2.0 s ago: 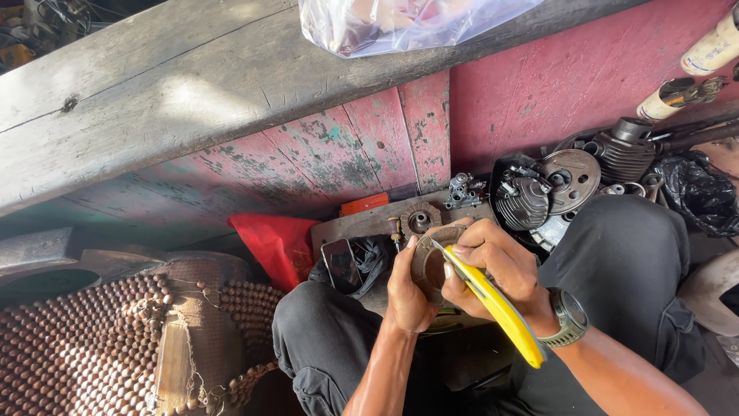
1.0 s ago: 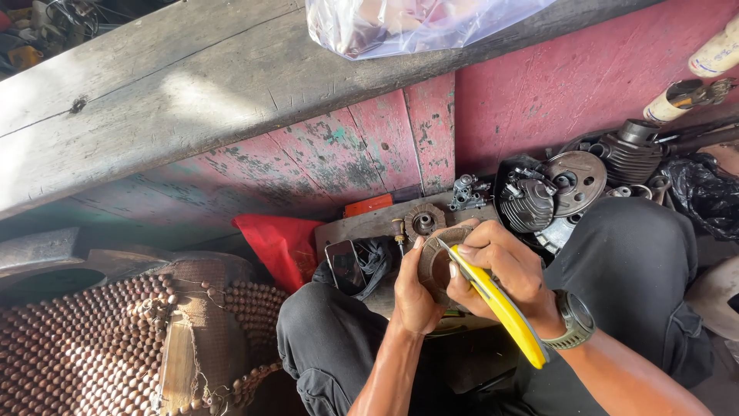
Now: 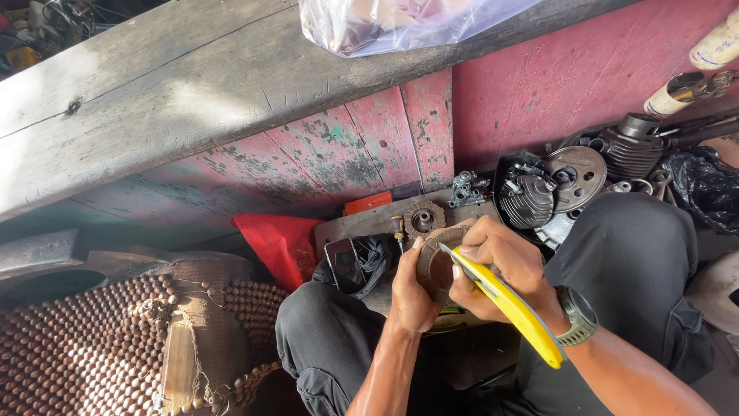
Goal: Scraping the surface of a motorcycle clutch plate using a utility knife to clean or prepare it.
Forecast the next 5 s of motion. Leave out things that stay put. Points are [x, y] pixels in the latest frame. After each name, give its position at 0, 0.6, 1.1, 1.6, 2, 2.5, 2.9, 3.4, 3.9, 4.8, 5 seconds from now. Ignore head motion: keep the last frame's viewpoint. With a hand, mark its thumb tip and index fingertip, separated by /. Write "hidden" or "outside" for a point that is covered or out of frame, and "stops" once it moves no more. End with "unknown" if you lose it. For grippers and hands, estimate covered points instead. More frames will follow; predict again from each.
yellow utility knife: [506, 302] [505, 303] [503, 299] [504, 300] [507, 306] [506, 306] [505, 297] [529, 282] [527, 261] [528, 235] [534, 233]
ring-shaped clutch plate: [451, 266] [454, 267] [454, 266] [454, 267] [453, 265] [452, 265] [456, 266] [454, 265] [461, 258] [467, 257] [468, 255]
left hand: [421, 219]/[463, 246] [424, 221]/[469, 234] [424, 226]/[464, 238] [423, 227]/[465, 236] [420, 222]/[465, 234] [425, 221]/[466, 242] [430, 224]/[470, 238] [412, 234]/[471, 221] [423, 240]/[461, 210] [381, 220]/[409, 215] [409, 232]/[450, 208]
right hand: [451, 262]/[465, 264] [451, 263]/[465, 264] [452, 256]/[467, 263] [453, 259]/[466, 264] [456, 259]/[469, 270] [457, 261]/[471, 271] [454, 255]/[469, 263] [475, 250]/[489, 244] [486, 223]/[505, 217] [484, 209]/[501, 195] [488, 204]/[505, 192]

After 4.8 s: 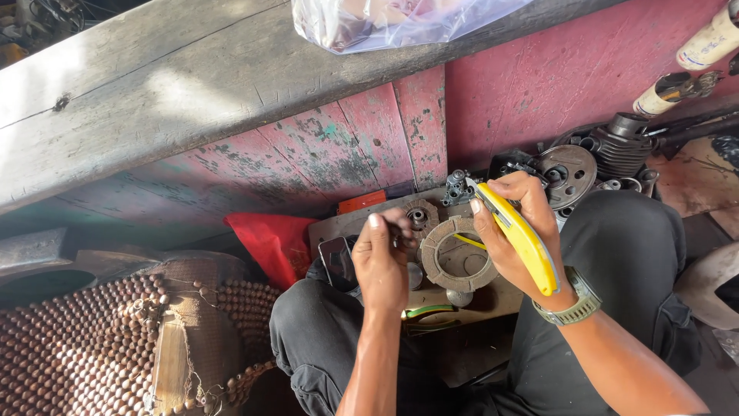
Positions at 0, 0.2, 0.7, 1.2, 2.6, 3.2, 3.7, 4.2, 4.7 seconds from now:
yellow utility knife: [520, 232] [525, 231] [525, 269] [488, 295] [475, 295] [474, 289] stops
ring-shaped clutch plate: [460, 254] [461, 253] [456, 254] [445, 252] stops
left hand: [375, 218]/[402, 213] [402, 230]/[443, 207] [403, 227]/[465, 223] [403, 233]/[456, 208] [410, 229]/[450, 232] [407, 228]/[454, 228] [407, 230]/[454, 226] [408, 227]/[449, 231] [406, 227]/[447, 229]
right hand: [476, 207]/[492, 193] [480, 202]/[497, 190] [479, 235]/[504, 225] [438, 255]/[441, 251] [435, 250]/[438, 254] [434, 245]/[438, 253] [435, 249]/[441, 251] stops

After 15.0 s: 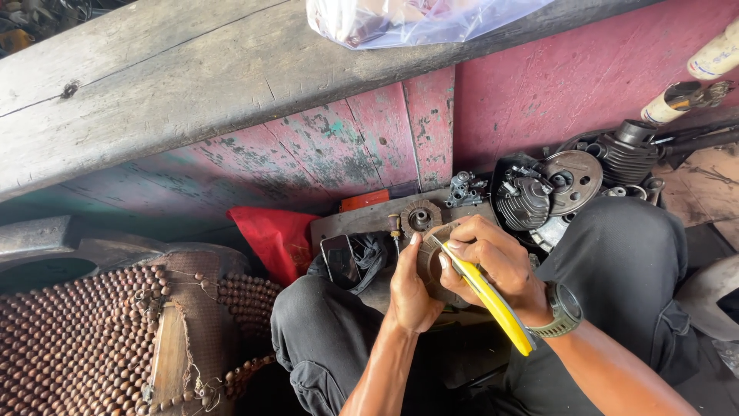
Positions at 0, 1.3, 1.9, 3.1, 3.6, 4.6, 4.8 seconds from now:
yellow utility knife: [488, 295] [492, 291] [495, 297] [531, 268] [516, 241] [531, 252] [519, 273]
ring-shaped clutch plate: [450, 263] [451, 264] [450, 263] [450, 259] [450, 246] [455, 240] [455, 241]
left hand: [415, 225]/[459, 232] [418, 218]/[459, 236] [418, 219]/[462, 229] [406, 230]/[466, 210] [397, 228]/[443, 196] [443, 228]/[456, 211] [442, 234]/[452, 217]
right hand: [440, 250]/[451, 257] [442, 250]/[452, 254] [441, 254]/[451, 256] [483, 230]/[497, 226] [476, 204]/[491, 199] [485, 205]/[501, 203] [459, 235]/[471, 234]

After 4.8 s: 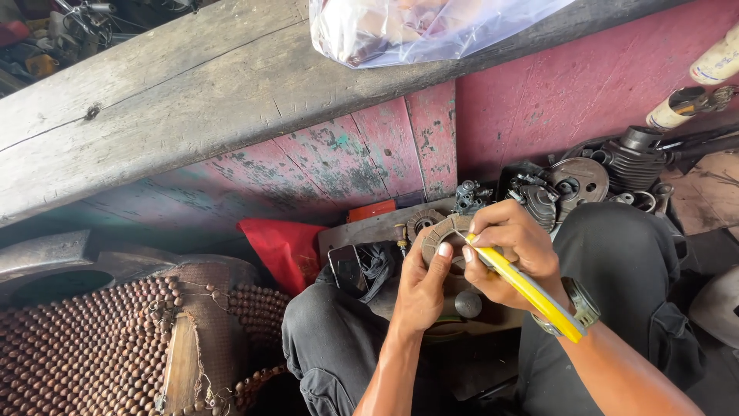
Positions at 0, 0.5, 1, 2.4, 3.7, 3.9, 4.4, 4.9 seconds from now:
yellow utility knife: [522, 283] [517, 273] [511, 277] [510, 280] [507, 276] [503, 275] [506, 278] [511, 267]
right hand: [462, 246]/[474, 245] [457, 249]/[462, 240] [451, 248]/[454, 242] [453, 248]/[464, 248] [450, 244]/[461, 241] [449, 242]/[458, 238] [449, 248]/[460, 246] [453, 238]/[462, 233]

